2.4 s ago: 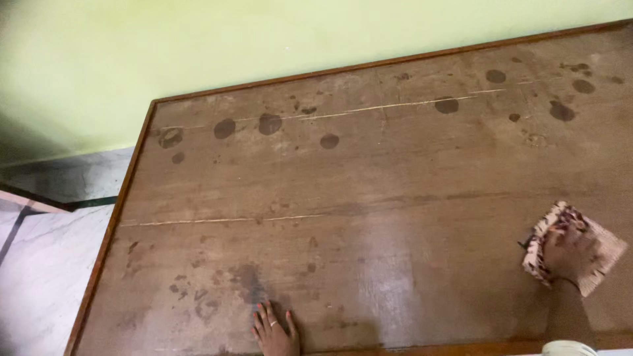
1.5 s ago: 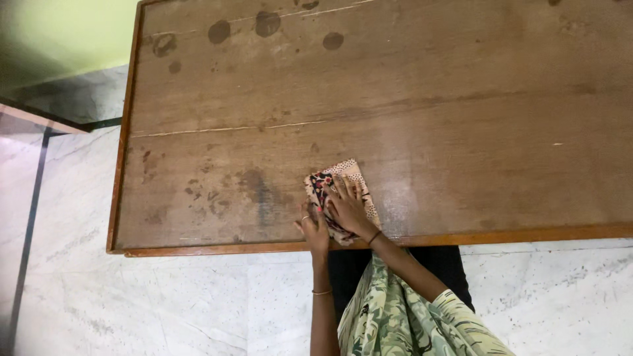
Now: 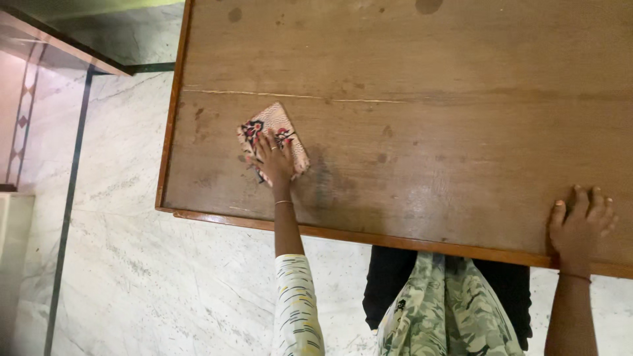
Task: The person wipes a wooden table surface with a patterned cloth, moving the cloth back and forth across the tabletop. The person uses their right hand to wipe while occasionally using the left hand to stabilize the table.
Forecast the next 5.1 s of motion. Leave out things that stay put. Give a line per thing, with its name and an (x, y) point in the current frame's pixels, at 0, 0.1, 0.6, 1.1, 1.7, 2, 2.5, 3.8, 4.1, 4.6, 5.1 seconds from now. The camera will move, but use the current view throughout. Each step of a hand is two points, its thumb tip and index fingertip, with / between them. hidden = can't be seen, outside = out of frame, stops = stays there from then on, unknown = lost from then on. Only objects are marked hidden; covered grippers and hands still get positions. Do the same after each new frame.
folded pink floral cloth: (274, 144) (259, 152) (262, 176) (443, 174) (519, 205) outside (555, 127) outside (523, 179) (468, 151) outside
left hand: (287, 141)/(267, 128) (273, 149)/(252, 139) (276, 167)/(253, 163) (465, 180)/(448, 155) (417, 187)/(409, 169) (395, 204)/(381, 184) (394, 202)/(379, 181) (389, 201)/(372, 182) (389, 200)/(371, 182) (389, 200)/(366, 182) (390, 202)/(365, 182)
right hand: (560, 201)/(580, 189) (560, 200)/(580, 188) (546, 202)/(568, 188) (542, 207)/(564, 191) (488, 195)/(514, 175) outside (528, 125)/(541, 99) outside (504, 171)/(516, 148) (440, 150)/(450, 128) outside

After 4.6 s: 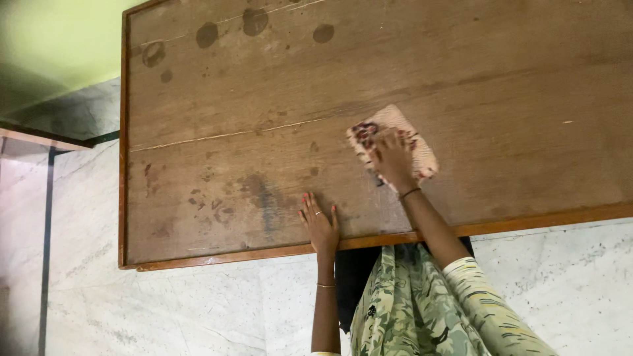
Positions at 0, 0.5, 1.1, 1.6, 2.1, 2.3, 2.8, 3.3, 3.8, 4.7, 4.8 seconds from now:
folded pink floral cloth: (393, 147) (591, 175) (338, 194) (554, 167) (456, 173) (358, 192) (325, 203) (238, 215) (290, 139) (218, 196) (207, 219)
left hand: (333, 205)/(310, 193) (334, 207)/(309, 194) (324, 207)/(305, 196) (299, 212)/(280, 206) (302, 212)/(280, 205) (299, 213)/(277, 205) (356, 201)/(323, 194) (248, 194)/(221, 208) (313, 131)/(288, 124) (224, 180)/(203, 180) (214, 200)/(191, 202)
right hand: (369, 152)/(374, 131) (572, 156)/(605, 143) (318, 212)/(309, 191) (530, 149)/(551, 133) (441, 168)/(444, 137) (337, 205)/(334, 185) (417, 165)/(427, 147) (469, 163)/(489, 147) (466, 169)/(483, 156) (473, 173)/(486, 157) (473, 173)/(485, 157)

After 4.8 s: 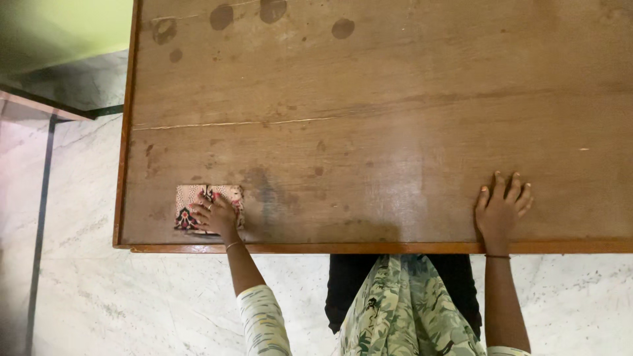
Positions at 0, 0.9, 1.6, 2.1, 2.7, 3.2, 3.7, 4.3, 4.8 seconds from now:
folded pink floral cloth: (210, 209) (414, 199) (573, 191) (456, 175) (347, 125) (625, 164) (485, 174) (367, 190) (602, 201)
left hand: (218, 191)/(195, 191) (419, 201)/(415, 182) (315, 208)/(298, 194) (313, 206)/(294, 195) stops
right hand: (485, 188)/(498, 173) (482, 186)/(505, 172) (537, 177)/(559, 160) (424, 176)/(430, 158) (321, 133)/(320, 115) (594, 140)/(624, 127) (453, 166)/(465, 150) (344, 204)/(340, 184) (576, 183)/(607, 171)

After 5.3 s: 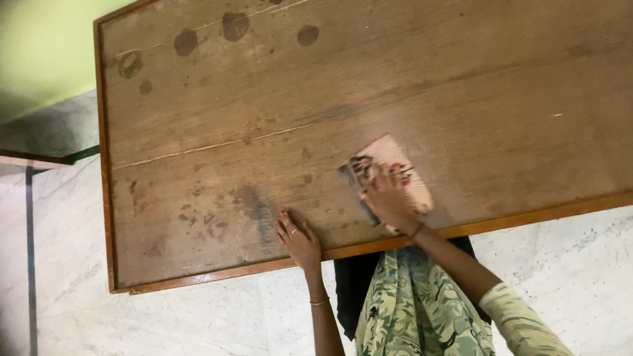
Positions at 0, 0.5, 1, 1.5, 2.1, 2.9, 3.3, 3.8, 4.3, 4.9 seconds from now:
folded pink floral cloth: (388, 182) (360, 131) (597, 143) (411, 183) (442, 114) (407, 185) (329, 210) (306, 209) (195, 231) (327, 134)
left hand: (304, 222)/(283, 213) (304, 222)/(284, 213) (303, 221)/(284, 213) (305, 222)/(285, 213) (304, 223)/(285, 214) (307, 223)/(285, 214) (306, 224)/(287, 217) (336, 202)/(306, 199) (210, 209)/(186, 222) (355, 136)/(333, 121)
right hand: (363, 195)/(358, 171) (338, 137)/(343, 115) (561, 130)/(593, 117) (386, 194)/(392, 170) (418, 113)/(430, 94) (381, 193)/(391, 170) (340, 204)/(338, 183) (447, 180)/(473, 159) (444, 174)/(465, 160) (440, 186)/(457, 169)

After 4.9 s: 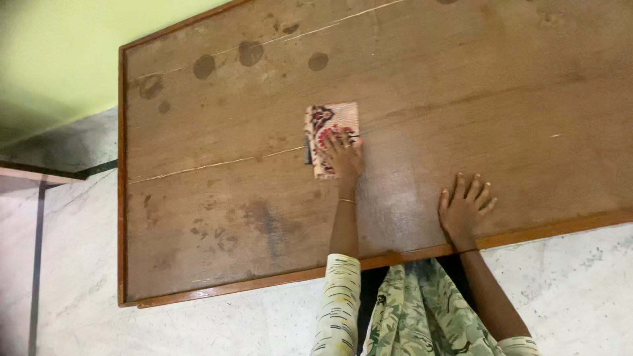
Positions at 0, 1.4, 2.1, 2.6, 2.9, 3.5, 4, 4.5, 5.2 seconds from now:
folded pink floral cloth: (333, 139) (405, 194) (501, 180) (598, 137) (439, 118) (388, 185) (598, 164) (382, 196) (566, 170)
left hand: (360, 142)/(339, 127) (434, 209)/(410, 189) (322, 217)/(296, 214) (322, 221)/(295, 217) (320, 221)/(293, 218) (320, 221)/(292, 219) (319, 222)/(292, 219) (320, 221)/(293, 218) (306, 225)/(296, 214)
right hand: (444, 190)/(461, 174) (449, 190)/(468, 170) (481, 178)/(506, 160) (569, 122)/(606, 106) (417, 123)/(430, 101) (369, 194)/(370, 170) (573, 152)/(608, 144) (364, 206)/(367, 183) (547, 164)/(573, 152)

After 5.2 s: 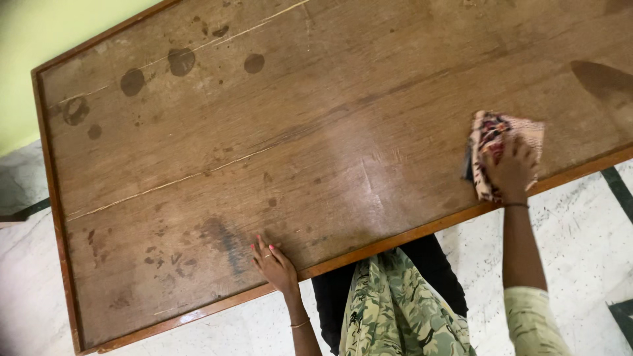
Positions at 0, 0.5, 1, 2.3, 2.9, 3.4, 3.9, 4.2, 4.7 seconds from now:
folded pink floral cloth: (505, 155) (384, 154) (274, 196) (353, 193) (409, 184) (485, 127) (302, 209) (321, 218) (494, 150)
left hand: (270, 245)/(259, 235) (272, 243)/(255, 239) (268, 244)/(245, 244) (286, 240)/(261, 239) (283, 240)/(257, 239) (283, 242)/(258, 240) (285, 240)/(291, 245) (377, 285)/(379, 292) (346, 323)/(355, 334)
right hand: (488, 152)/(510, 137) (365, 164)/(372, 146) (262, 209)/(259, 194) (337, 201)/(337, 180) (393, 186)/(399, 163) (459, 124)/(480, 107) (290, 228)/(282, 202) (316, 240)/(305, 219) (477, 149)/(493, 127)

